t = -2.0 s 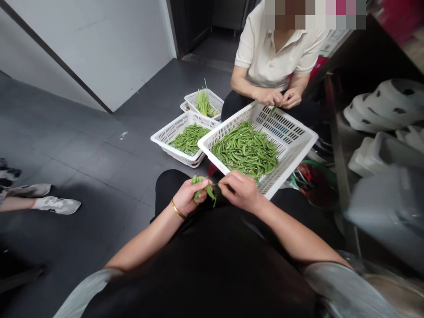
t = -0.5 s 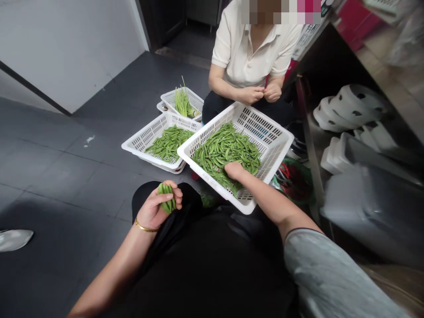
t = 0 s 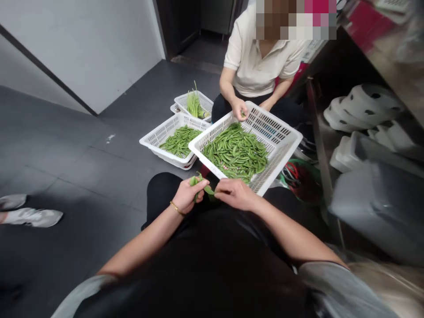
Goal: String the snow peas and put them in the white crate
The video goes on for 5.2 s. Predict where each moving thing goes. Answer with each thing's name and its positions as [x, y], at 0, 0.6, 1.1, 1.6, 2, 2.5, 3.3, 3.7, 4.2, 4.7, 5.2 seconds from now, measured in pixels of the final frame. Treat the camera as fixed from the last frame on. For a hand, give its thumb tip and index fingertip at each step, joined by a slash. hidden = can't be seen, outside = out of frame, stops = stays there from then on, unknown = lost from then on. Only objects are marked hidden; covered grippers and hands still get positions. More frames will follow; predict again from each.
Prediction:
bunch of green snow peas: [197, 185] [188, 200] [172, 182] [174, 176] [196, 182] [193, 196] [191, 202] [190, 198] [190, 198] [180, 186] [179, 186]
left hand: [209, 183]/[209, 185] [198, 198]/[201, 198] [175, 179]/[177, 177] [184, 174]/[183, 173] [207, 181]/[206, 182] [200, 188]/[201, 192] [201, 197]/[203, 203] [200, 189]/[200, 195] [200, 189]/[200, 196] [186, 179]/[186, 178] [181, 176]/[181, 178]
right hand: [217, 193]/[218, 197] [215, 194]/[214, 187] [210, 196]/[210, 205] [229, 171]/[230, 171] [215, 190]/[217, 192] [210, 184]/[209, 186] [205, 194]/[205, 196] [204, 190]/[206, 195] [201, 189]/[203, 193] [198, 195]/[201, 197] [207, 190]/[200, 188]

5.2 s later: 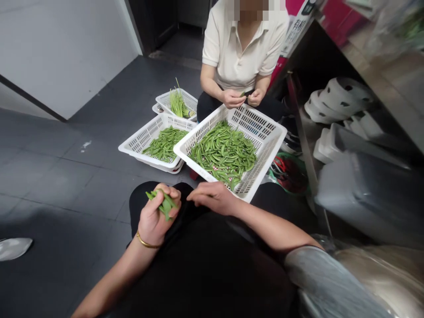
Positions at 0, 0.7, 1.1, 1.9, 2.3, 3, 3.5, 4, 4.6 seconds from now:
bunch of green snow peas: [163, 202] [172, 198] [169, 204] [177, 202] [165, 214] [176, 204] [150, 184] [176, 195] [181, 211]
left hand: [164, 190]/[165, 192] [185, 189]/[181, 193] [186, 193]/[187, 193] [189, 194]/[185, 194] [178, 212]/[185, 203] [191, 204]/[191, 206] [155, 171]/[158, 170] [186, 183]/[188, 181] [191, 199]/[191, 205]
right hand: [196, 202]/[188, 200] [225, 160]/[221, 158] [213, 172]/[207, 170] [193, 203]/[194, 210] [214, 176]/[210, 176] [195, 200]/[198, 208] [204, 177]/[209, 177] [208, 176]/[210, 186] [194, 197]/[198, 200]

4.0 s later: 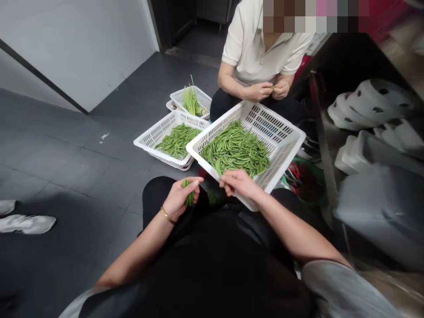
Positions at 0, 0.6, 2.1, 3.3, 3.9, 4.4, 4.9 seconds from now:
bunch of green snow peas: [189, 193] [194, 209] [167, 188] [200, 214] [201, 214] [166, 185] hidden
left hand: [199, 182]/[200, 180] [205, 199]/[203, 204] [167, 175]/[168, 179] [215, 211]/[217, 206] [215, 221]/[211, 220] [167, 171]/[169, 174] [163, 136]/[166, 136]
right hand: [221, 176]/[221, 187] [208, 197]/[210, 200] [222, 174]/[224, 172] [222, 226]/[224, 226] [212, 212]/[216, 217] [219, 203]/[217, 198] [230, 148]/[231, 149]

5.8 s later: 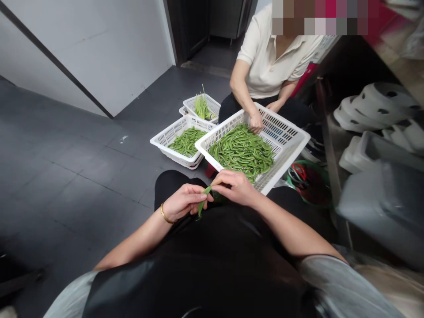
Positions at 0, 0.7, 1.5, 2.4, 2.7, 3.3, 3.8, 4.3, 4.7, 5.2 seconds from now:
bunch of green snow peas: [203, 201] [201, 179] hidden [205, 191] [201, 196] [198, 193] [184, 174] [202, 178] [199, 188] [187, 180]
left hand: [208, 195]/[212, 199] [202, 181]/[203, 177] [196, 167]/[194, 174] [213, 195]/[216, 195] [208, 196]/[213, 198] [209, 188]/[211, 196] [193, 168]/[195, 165] [213, 177]/[214, 177] [211, 185]/[210, 192] [197, 176]/[194, 178]
right hand: [212, 187]/[212, 188] [211, 189]/[210, 191] [232, 148]/[235, 150] [219, 198]/[219, 204] [225, 183]/[222, 176] [212, 186]/[214, 198] [233, 157]/[238, 159] [218, 187]/[222, 192] [214, 181]/[216, 184] [223, 178]/[223, 175]

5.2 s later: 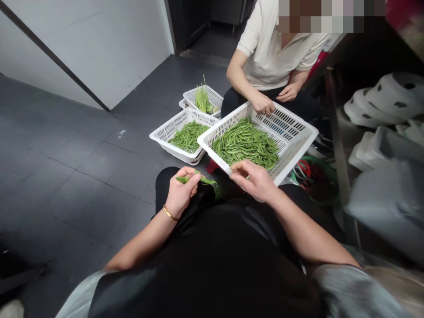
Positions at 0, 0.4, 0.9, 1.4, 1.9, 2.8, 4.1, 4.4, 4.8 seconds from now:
bunch of green snow peas: [191, 179] [201, 189] [182, 174] [194, 175] [196, 183] [202, 185] [175, 167] [184, 170] [202, 176]
left hand: [202, 175]/[198, 177] [214, 190]/[208, 191] [187, 168]/[187, 167] [211, 176]/[208, 180] [214, 182]/[214, 185] [215, 184]/[212, 188] [177, 157]/[179, 160] [197, 165]/[189, 172] [216, 175]/[215, 174]
right hand: [230, 177]/[229, 174] [215, 178]/[213, 184] [232, 167]/[230, 165] [242, 152]/[242, 153] [235, 156]/[237, 156] [213, 199]/[215, 203] [226, 195]/[220, 190] [234, 158]/[237, 156] [230, 177]/[234, 177]

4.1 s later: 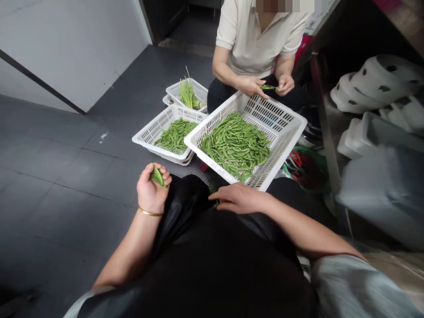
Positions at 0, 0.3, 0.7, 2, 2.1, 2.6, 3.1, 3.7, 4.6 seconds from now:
bunch of green snow peas: [158, 178] [169, 181] [190, 185] [193, 215] [204, 218] [145, 191] [176, 185] [177, 194] [187, 195]
left hand: [159, 166]/[162, 169] [182, 173]/[175, 181] [205, 182]/[205, 180] [207, 215]/[205, 216] [213, 233]/[210, 230] [148, 180]/[153, 180] [190, 178]/[187, 183] [192, 184]/[192, 189] [200, 190]/[201, 189]
right hand: [218, 202]/[212, 196] [225, 156]/[228, 154] [221, 180]/[226, 179] [212, 209]/[215, 211] [211, 217]/[220, 223] [219, 200]/[219, 202] [231, 166]/[233, 163] [234, 158]/[237, 159] [201, 208]/[204, 209]

